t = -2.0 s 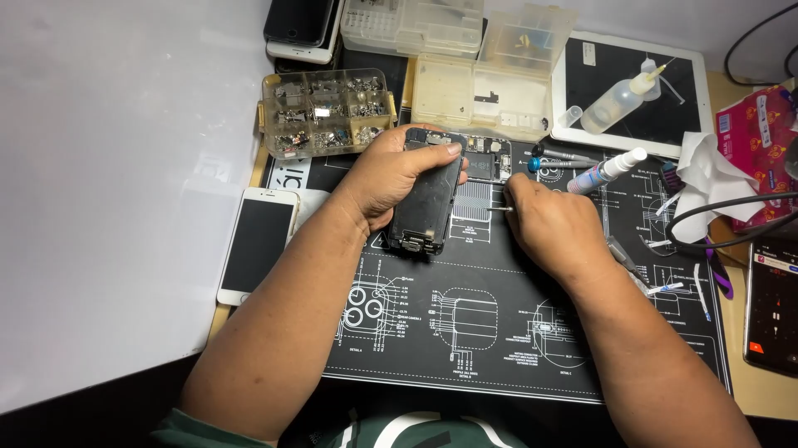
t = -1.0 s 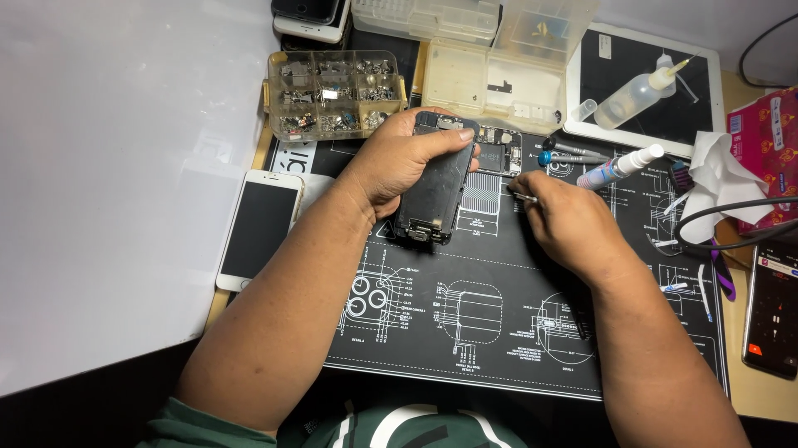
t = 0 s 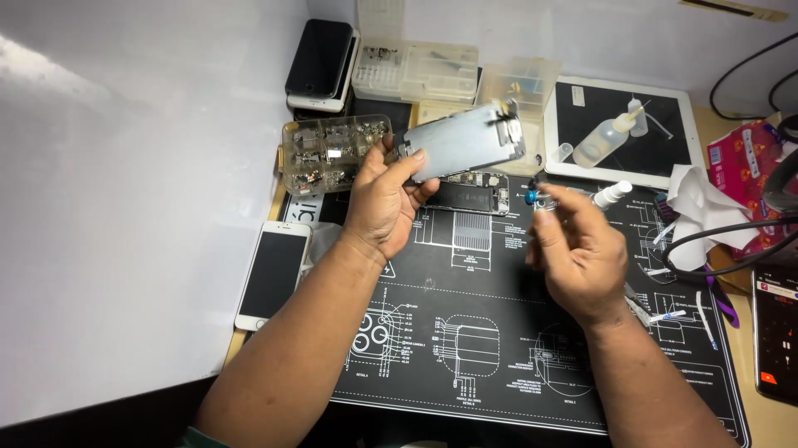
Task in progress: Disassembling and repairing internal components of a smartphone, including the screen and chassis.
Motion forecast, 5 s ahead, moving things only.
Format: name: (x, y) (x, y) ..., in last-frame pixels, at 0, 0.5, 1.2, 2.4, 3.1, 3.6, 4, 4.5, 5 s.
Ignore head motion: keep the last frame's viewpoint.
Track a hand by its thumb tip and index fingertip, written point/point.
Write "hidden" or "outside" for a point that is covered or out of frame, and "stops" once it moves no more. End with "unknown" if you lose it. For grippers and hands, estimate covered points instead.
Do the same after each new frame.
phone screen assembly with metal backplate: (459, 141) (471, 148) (476, 147) (479, 151) (474, 153) (474, 152) (475, 154) (456, 134) (459, 129)
silver precision screwdriver with red cap: (546, 208) (522, 230) (526, 240) (506, 233) (500, 232) (509, 237) (518, 243) (515, 226) (511, 231)
left hand: (423, 151)/(402, 139) (446, 173)/(423, 154) (459, 180)/(457, 144) (467, 183)/(454, 140) (464, 182)/(450, 140) (463, 182)/(450, 139) (464, 183)/(452, 140) (447, 166)/(432, 126) (446, 164)/(433, 130)
right hand: (544, 213)/(542, 191) (510, 226)/(505, 209) (511, 235)/(503, 222) (515, 232)/(503, 243) (510, 228)/(502, 248) (504, 232)/(505, 240) (502, 238)/(502, 230) (519, 224)/(498, 209) (527, 240)/(506, 227)

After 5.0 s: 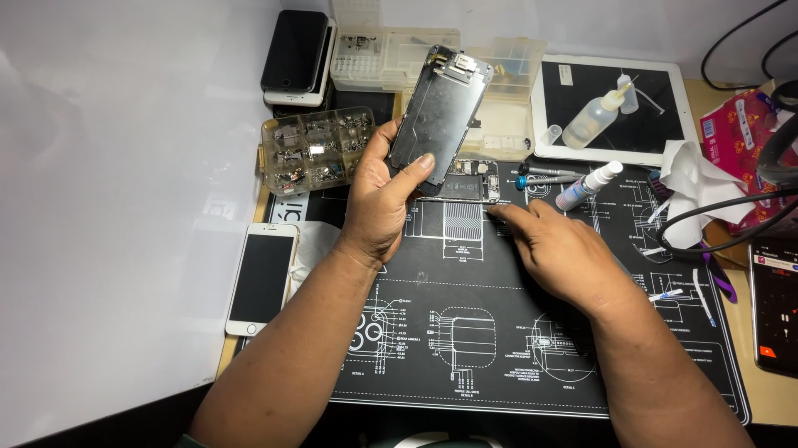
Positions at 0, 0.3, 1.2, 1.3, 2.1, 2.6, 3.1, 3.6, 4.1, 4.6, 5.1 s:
phone screen assembly with metal backplate: (440, 118) (446, 119) (409, 147) (409, 148) (413, 150) (412, 150) (410, 155) (411, 158) (412, 159) (417, 170) (439, 195)
left hand: (430, 156)/(414, 120) (434, 156)/(420, 120) (439, 180)/(430, 152) (437, 182)/(428, 154) (446, 181)/(427, 155) (444, 178)/(427, 151) (433, 176)/(418, 157) (431, 171)/(415, 153) (431, 172)/(416, 153) (446, 157)/(440, 153) (458, 183)/(452, 174)
right hand: (518, 228)/(497, 216) (522, 230)/(492, 214) (515, 227)/(512, 224) (509, 231)/(507, 227) (499, 220)/(503, 216) (507, 214)/(502, 210) (525, 209)/(518, 211) (512, 230)/(494, 216) (506, 232)/(491, 221) (538, 199)/(536, 207) (504, 244)/(507, 179)

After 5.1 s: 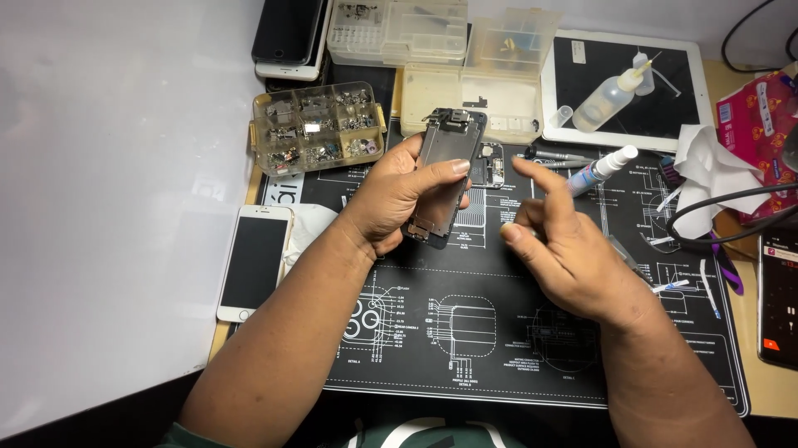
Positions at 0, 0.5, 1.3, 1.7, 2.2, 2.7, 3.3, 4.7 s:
phone screen assembly with metal backplate: (444, 177) (443, 176) (445, 176) (445, 175) (446, 176) (448, 180) (449, 177) (432, 159)
silver precision screwdriver with red cap: hidden (513, 226) (512, 225) (512, 225) (512, 228) (512, 230) (510, 229) (532, 212)
left hand: (466, 164)/(458, 154) (471, 168)/(458, 157) (475, 167)/(463, 154) (474, 164)/(463, 150) (472, 168)/(458, 152) (478, 182)/(461, 157) (478, 178)/(462, 155) (455, 156)/(443, 129)
right hand: (511, 230)/(517, 161) (497, 221)/(483, 211) (498, 219)/(482, 208) (497, 219)/(482, 209) (497, 224)/(482, 212) (494, 229)/(503, 221) (503, 222)/(505, 232) (548, 233)/(520, 198)

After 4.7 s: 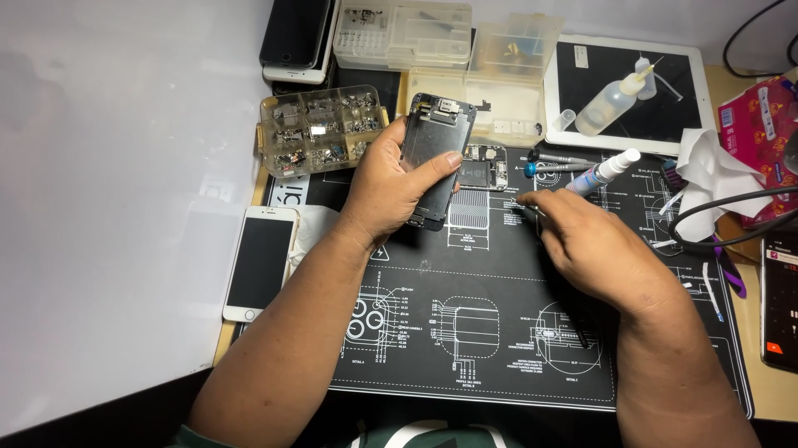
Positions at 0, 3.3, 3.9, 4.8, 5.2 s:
left hand: (458, 157)/(446, 131) (445, 137)/(447, 139) (461, 153)/(448, 142) (456, 154)/(448, 142) (453, 143)/(452, 143)
right hand: (549, 234)/(522, 199) outside/(482, 426) (530, 190)/(522, 145) (511, 195)/(497, 188) (516, 195)/(506, 189)

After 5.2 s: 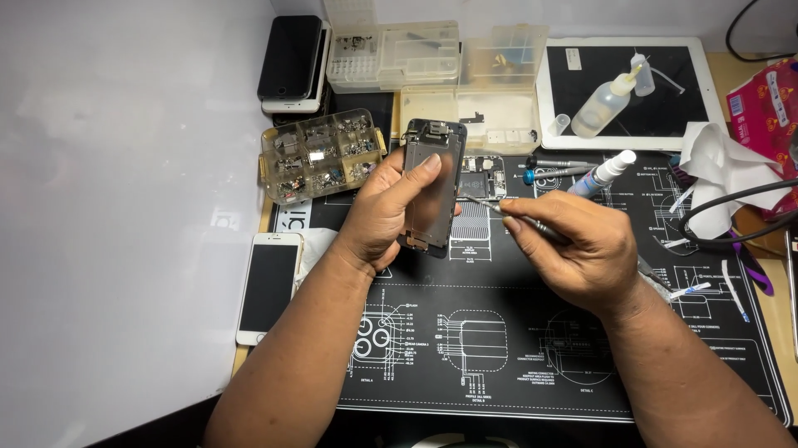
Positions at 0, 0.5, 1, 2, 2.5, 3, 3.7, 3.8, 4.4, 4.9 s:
phone screen assembly with metal backplate: (431, 187) (434, 205) (418, 191) stops
silver precision screwdriver with red cap: (524, 219) (538, 192) (585, 198) (498, 235) (490, 233) (486, 238) (483, 232) (483, 236) (485, 230) (487, 229)
left hand: (443, 167)/(444, 166) (447, 181)/(445, 177) (408, 151)/(415, 139) (352, 147)/(452, 137) (355, 144)/(451, 137) (358, 145)/(443, 140) (363, 146)/(445, 144) stops
right hand: (510, 214)/(499, 208) (542, 197)/(537, 187) (557, 211)/(567, 174) (485, 247)/(540, 197) (477, 245)/(528, 196) (462, 250)/(504, 217) (484, 248)/(506, 200) (483, 245)/(507, 201) (484, 245)/(516, 191) (483, 247)/(517, 192)

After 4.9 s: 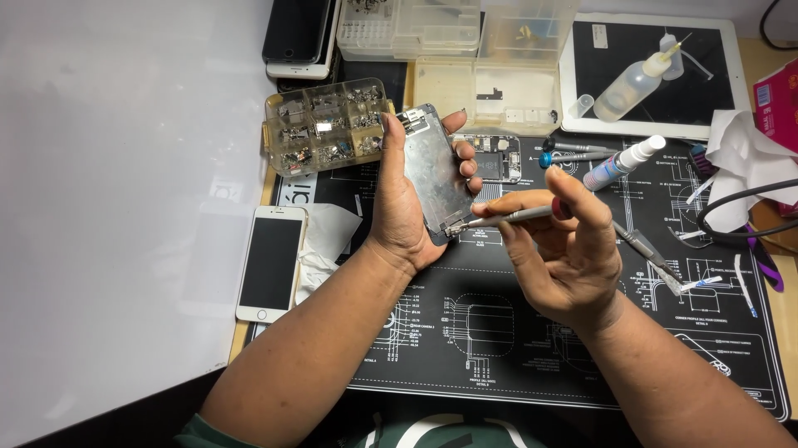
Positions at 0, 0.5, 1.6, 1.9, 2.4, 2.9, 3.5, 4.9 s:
phone screen assembly with metal backplate: (435, 174) (435, 169) (358, 146) (361, 148) (368, 148) (406, 164) (416, 171) (424, 173)
silver precision screwdriver with red cap: (515, 217) (536, 208) (518, 149) (512, 151) (527, 145) (565, 185) (526, 206) (515, 211)
left hand: (383, 115)/(463, 116) (381, 112)/(458, 111) (323, 104)/(390, 71) (330, 107)/(394, 75) (343, 109)/(400, 81) (366, 115)/(435, 102) (388, 120)/(452, 110) (399, 120)/(456, 115)
right hand: (507, 235)/(554, 178) (517, 222)/(597, 163) (492, 190)/(498, 130) (482, 192)/(498, 129) (498, 176)/(513, 124) (539, 196)/(673, 160) (508, 221)/(597, 162) (521, 221)/(558, 172)

